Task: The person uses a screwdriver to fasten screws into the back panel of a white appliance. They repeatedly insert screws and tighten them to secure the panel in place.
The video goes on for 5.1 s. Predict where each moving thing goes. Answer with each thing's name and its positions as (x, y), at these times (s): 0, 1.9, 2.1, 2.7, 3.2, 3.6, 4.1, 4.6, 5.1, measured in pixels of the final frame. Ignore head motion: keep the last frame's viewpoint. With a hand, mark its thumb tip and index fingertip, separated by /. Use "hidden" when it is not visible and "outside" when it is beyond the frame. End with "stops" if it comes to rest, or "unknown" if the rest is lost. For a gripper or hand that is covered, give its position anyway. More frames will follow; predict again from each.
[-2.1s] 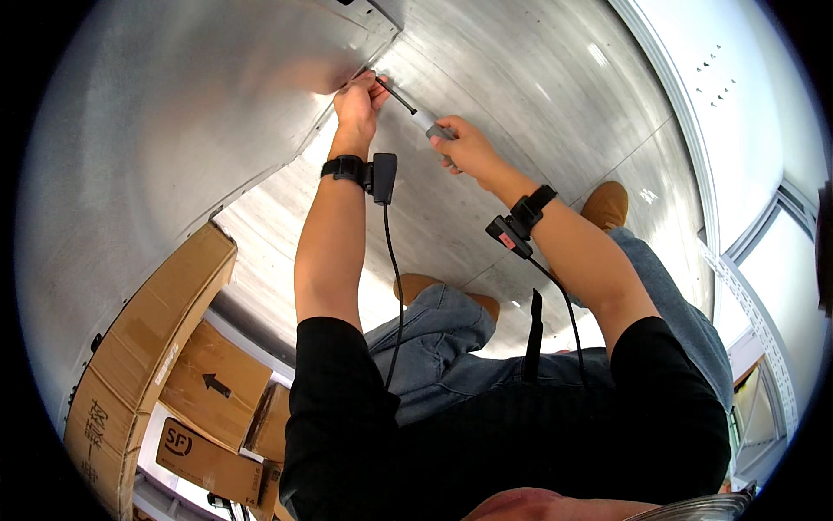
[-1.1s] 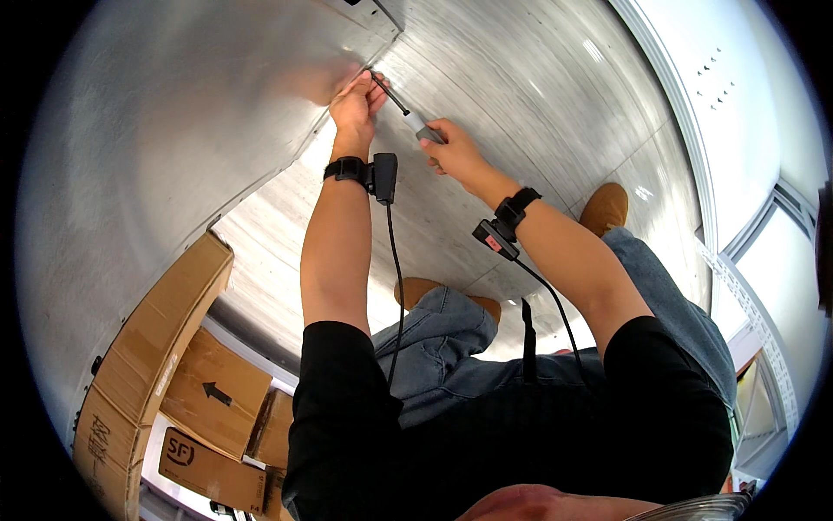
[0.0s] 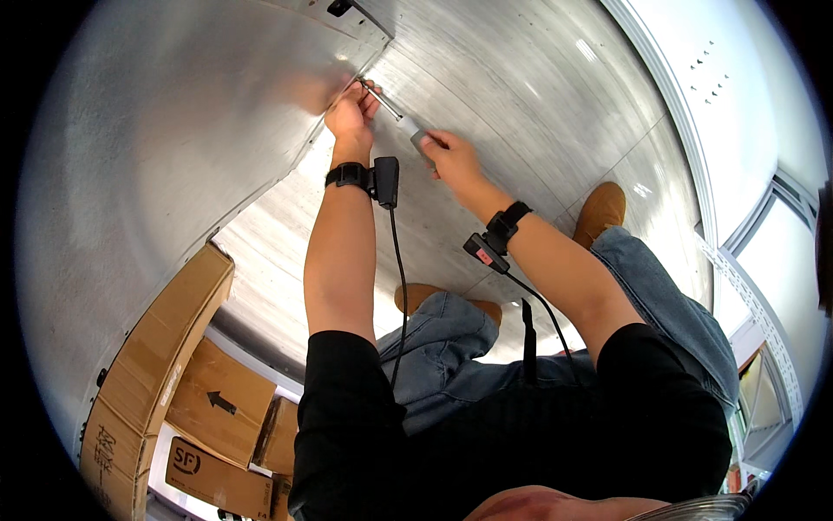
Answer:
right hand: (420, 144)/(428, 143) (428, 138)/(430, 147) (428, 137)/(428, 150) (432, 134)/(431, 152) (433, 134)/(427, 156) (426, 139)/(429, 155) (425, 138)/(425, 152) (440, 126)/(433, 143) (428, 131)/(425, 147)

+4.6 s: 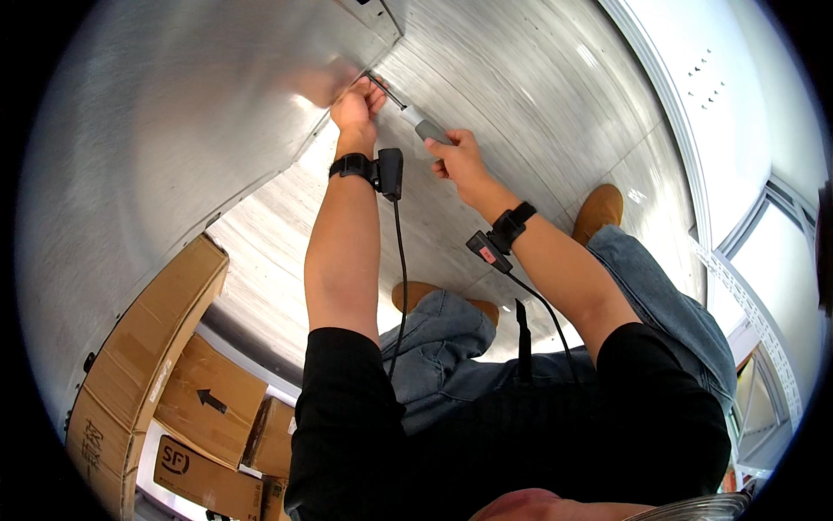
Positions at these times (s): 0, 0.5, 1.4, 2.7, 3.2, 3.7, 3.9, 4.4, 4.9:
grey-handled screwdriver: (418, 120) (412, 121) (461, 119) (628, 143) (490, 116) (440, 133) (438, 142) (393, 169) (362, 173)
small metal screw: hidden hidden hidden hidden (409, 49) (359, 97) (362, 110) (331, 136) (311, 125)
left hand: (365, 80)/(369, 77) (363, 80)/(367, 76) (379, 74)/(385, 73) (622, 38)/(622, 43) (393, 40)/(404, 41) (350, 95)/(358, 93) (354, 109)/(363, 108) (325, 136)/(335, 135) (310, 129)/(313, 126)
right hand: (444, 124)/(436, 141) (432, 128)/(429, 144) (479, 139)/(466, 136) (633, 162)/(626, 144) (508, 133)/(501, 117) (458, 144)/(454, 133) (458, 153)/(455, 143) (410, 191)/(421, 172) (373, 193)/(385, 185)

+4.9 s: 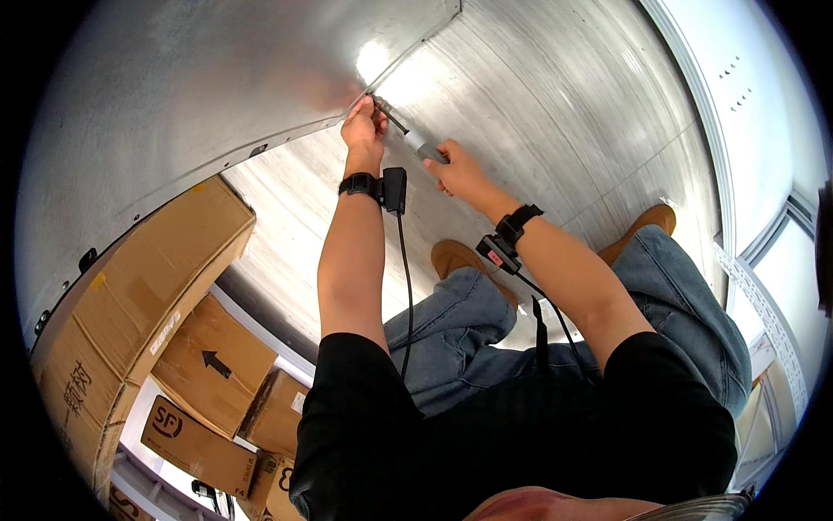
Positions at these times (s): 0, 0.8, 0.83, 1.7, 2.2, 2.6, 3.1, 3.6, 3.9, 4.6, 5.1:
right hand: (425, 162)/(436, 158) (420, 158)/(429, 156) (420, 158)/(430, 156) (420, 157)/(432, 150) (428, 148)/(435, 151) (428, 146)/(425, 159) (431, 145)/(426, 161) (427, 149)/(427, 164) (427, 148)/(429, 166) (431, 140)/(427, 166) (428, 137)/(429, 163)

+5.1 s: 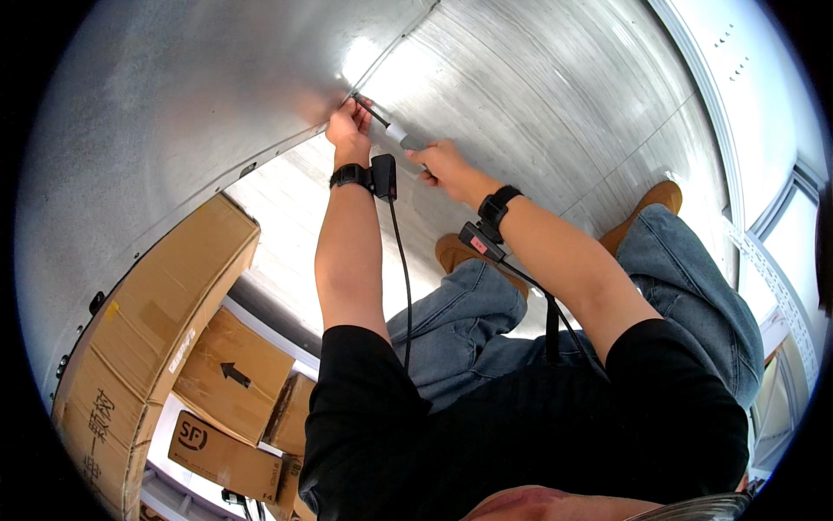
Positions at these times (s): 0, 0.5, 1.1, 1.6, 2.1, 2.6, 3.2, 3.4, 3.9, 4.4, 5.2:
grey-handled screwdriver: (398, 134) (398, 135) (399, 135) (400, 134) (423, 138) (476, 79) (775, 90) hidden (780, 136) (773, 120) (795, 158)
left hand: (351, 101)/(354, 99) (350, 101)/(352, 99) (352, 101)/(354, 99) (351, 101)/(353, 100) (352, 101)/(353, 99) (353, 103)/(358, 101) (574, 5)/(573, 5) (683, 28)/(674, 24) (737, 54)/(732, 39) (747, 33)/(742, 31) (698, 38)/(711, 41)
right hand: (412, 136)/(417, 162) (408, 143)/(416, 161) (412, 141)/(418, 159) (412, 141)/(414, 156) (436, 147)/(438, 158) (497, 76)/(512, 91) unknown

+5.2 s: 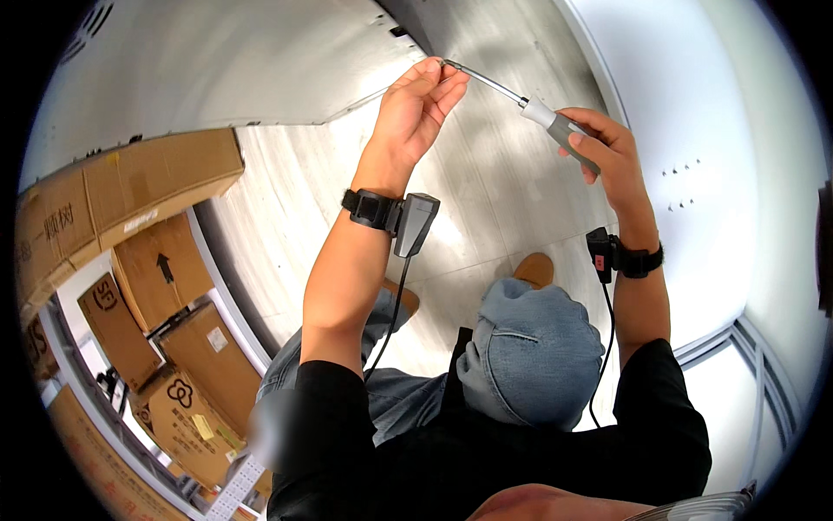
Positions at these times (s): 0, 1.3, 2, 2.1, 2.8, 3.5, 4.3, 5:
grey-handled screwdriver: (540, 115) (545, 135) (511, 164) (512, 165) (508, 155) (509, 147) (519, 144) (520, 139)
small metal screw: (441, 60) (435, 69) (485, 36) (487, 38) (487, 27) (489, 22) (502, 24) (503, 25)
left hand: (430, 64)/(443, 64) (427, 67)/(441, 66) (480, 37)/(496, 45) (479, 36)/(496, 45) (483, 29)/(495, 39) (482, 25)/(494, 35) (499, 41)/(515, 54) (506, 46)/(524, 59)
right hand: (575, 133)/(559, 115) (586, 169)/(580, 141) (504, 224)/(526, 190) (503, 221)/(525, 188) (498, 207)/(521, 177) (496, 200)/(521, 171) (511, 193)/(510, 169) (534, 179)/(521, 163)

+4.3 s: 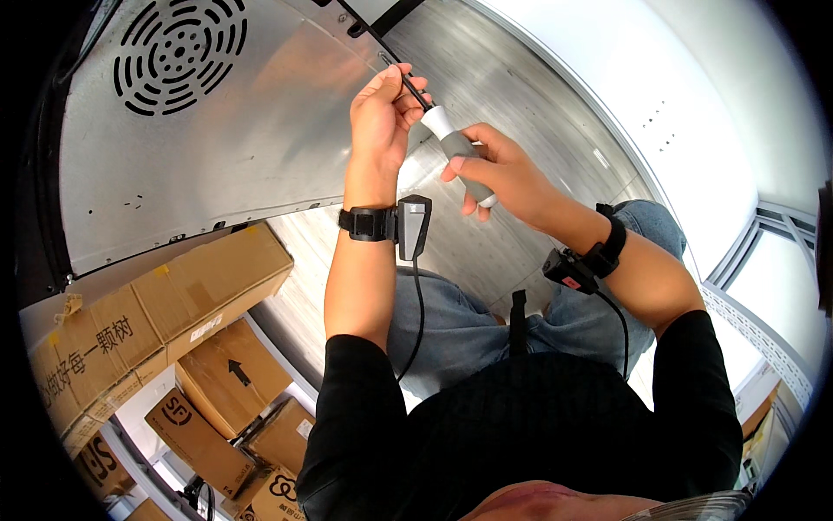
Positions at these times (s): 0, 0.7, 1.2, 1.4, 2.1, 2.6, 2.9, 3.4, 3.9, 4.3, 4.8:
grey-handled screwdriver: (442, 128) (442, 124) (444, 115) (450, 111) (445, 113) (443, 114) (439, 116) (444, 115) (443, 114) (443, 115) (479, 95)
left hand: (390, 69)/(409, 69) (396, 69)/(416, 69) (395, 65)/(415, 65) (399, 71)/(416, 67) (395, 64)/(412, 56) (382, 60)/(407, 53) (375, 59)/(404, 53) (368, 59)/(393, 48) (368, 60)/(391, 47) (370, 57)/(390, 49) (430, 50)/(453, 48)
right hand: (455, 164)/(454, 151) (467, 144)/(460, 142) (474, 131)/(458, 136) (484, 120)/(462, 138) (471, 124)/(460, 140) (453, 148)/(452, 142) (451, 151)/(450, 145) (457, 145)/(459, 145) (457, 141)/(457, 142) (458, 141)/(457, 141) (491, 117)/(489, 115)

